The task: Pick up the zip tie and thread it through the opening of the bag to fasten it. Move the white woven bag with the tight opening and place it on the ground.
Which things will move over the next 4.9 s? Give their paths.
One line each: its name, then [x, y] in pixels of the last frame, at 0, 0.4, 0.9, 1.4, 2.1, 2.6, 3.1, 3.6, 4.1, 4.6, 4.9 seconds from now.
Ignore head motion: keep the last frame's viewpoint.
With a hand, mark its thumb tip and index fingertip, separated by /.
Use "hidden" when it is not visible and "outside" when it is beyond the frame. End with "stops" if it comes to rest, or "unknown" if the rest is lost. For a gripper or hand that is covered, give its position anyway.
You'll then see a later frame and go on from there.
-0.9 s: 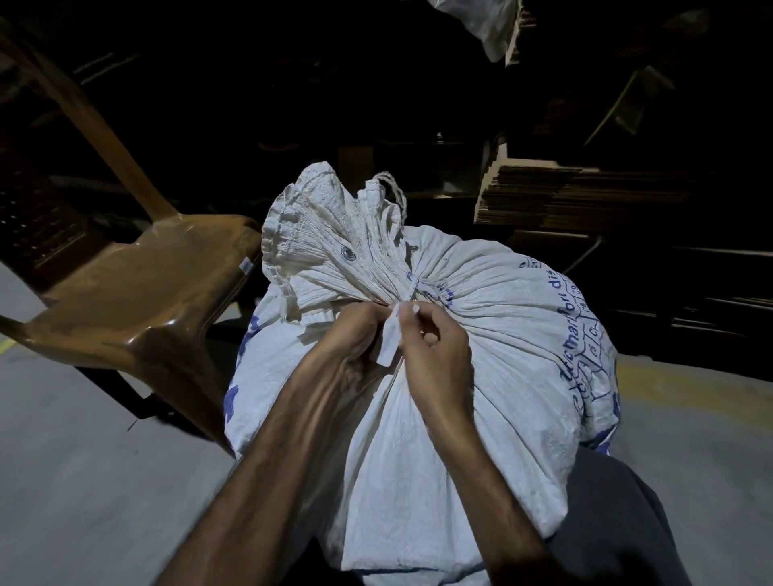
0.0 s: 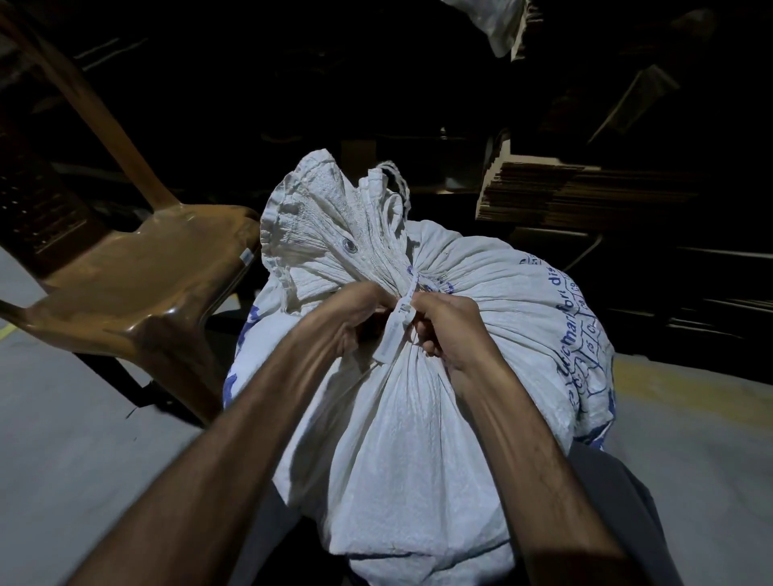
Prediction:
white woven bag with blue print: [420, 369] [428, 367] [423, 357] [425, 358] [421, 357] [420, 365] [414, 331] [523, 245] hidden hidden hidden
white zip tie with tag: [396, 325] [401, 321] [393, 318] [393, 317] [393, 311] [393, 311] [385, 248] [451, 69] hidden hidden hidden
left hand: [398, 315]/[404, 321] [382, 287]/[387, 297] [384, 275]/[384, 281] [371, 291]/[387, 291] [383, 347]/[360, 303] [361, 333]/[356, 339] [343, 281]/[343, 304] [326, 99]/[316, 102] unknown
right hand: [412, 304]/[404, 312] [415, 291]/[407, 305] [412, 296]/[405, 314] [414, 303]/[409, 310] [430, 358]/[447, 276] [431, 341]/[451, 327] [443, 274]/[472, 284] [620, 73]/[635, 130] unknown

